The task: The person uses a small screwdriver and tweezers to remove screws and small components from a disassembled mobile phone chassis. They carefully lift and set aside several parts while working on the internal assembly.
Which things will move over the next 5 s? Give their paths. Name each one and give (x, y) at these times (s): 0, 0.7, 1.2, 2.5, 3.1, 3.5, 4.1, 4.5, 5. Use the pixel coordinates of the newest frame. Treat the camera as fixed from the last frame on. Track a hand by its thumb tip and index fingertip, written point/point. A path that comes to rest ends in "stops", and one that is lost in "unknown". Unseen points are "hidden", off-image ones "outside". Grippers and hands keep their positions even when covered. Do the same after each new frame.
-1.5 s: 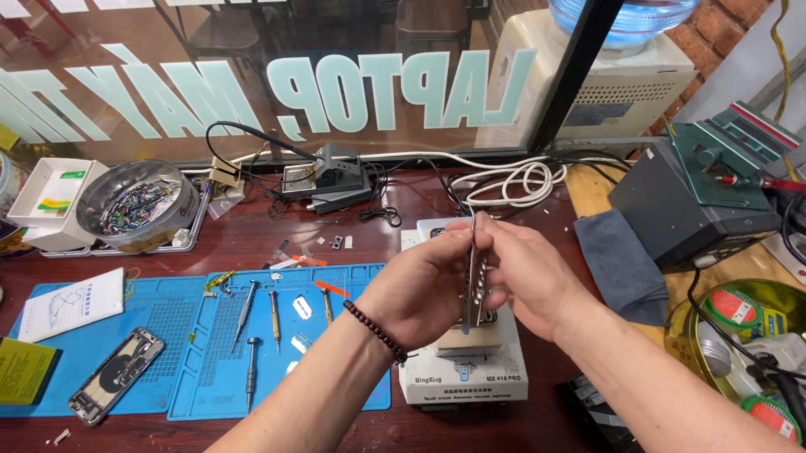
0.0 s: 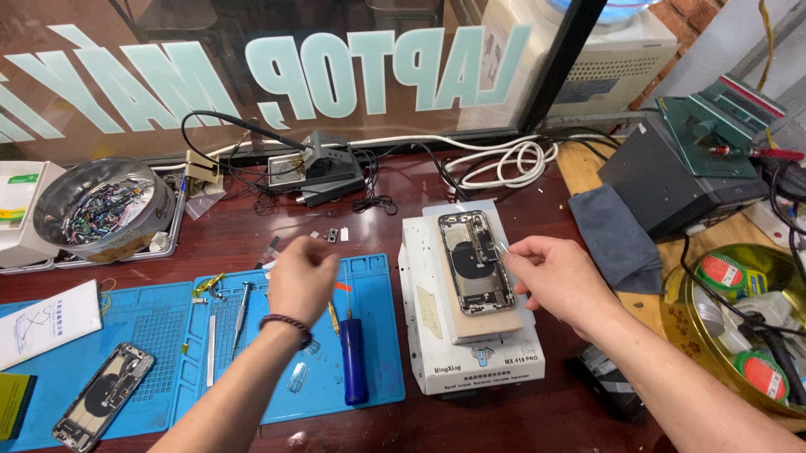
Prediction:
open phone chassis with logic board: (475, 262) (461, 258) (460, 256) (463, 258) (470, 261) (474, 270) stops
small thin metal pry tool: (502, 249) (485, 259) (487, 246) (471, 224) (477, 215) (480, 222) stops
left hand: (333, 258)/(325, 252) (491, 307)/(467, 268) (490, 305)/(465, 260) (492, 308)/(468, 264) (501, 317)/(476, 271) (505, 327)/(480, 276) stops
right hand: (507, 261)/(504, 266) (496, 267)/(497, 262) (494, 248)/(494, 246) (478, 226)/(478, 223) (485, 219)/(478, 218) (491, 223)/(484, 219) stops

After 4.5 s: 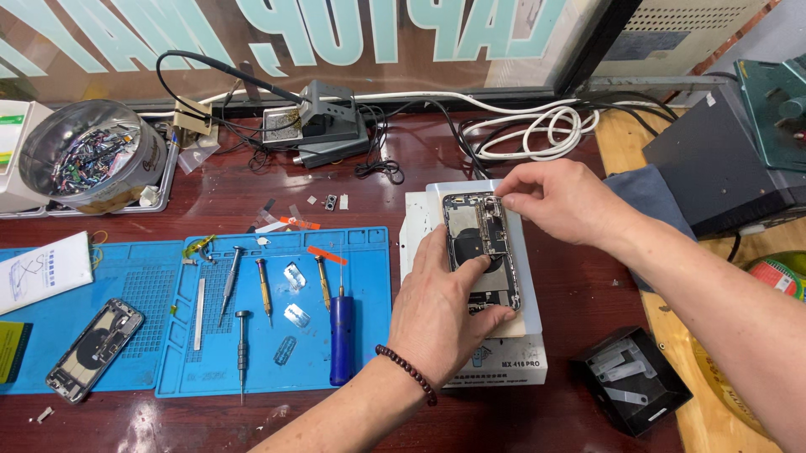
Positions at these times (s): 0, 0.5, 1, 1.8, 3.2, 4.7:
left hand: (508, 319)/(483, 261) (509, 320)/(484, 263) (508, 321)/(485, 259) (508, 315)/(483, 259) (509, 313)/(486, 257) (502, 266)/(443, 205)
right hand: (505, 201)/(500, 194) (507, 201)/(499, 196) (506, 202)/(500, 196) (500, 199)/(496, 191) (492, 185)/(498, 183) (496, 185)/(495, 195)

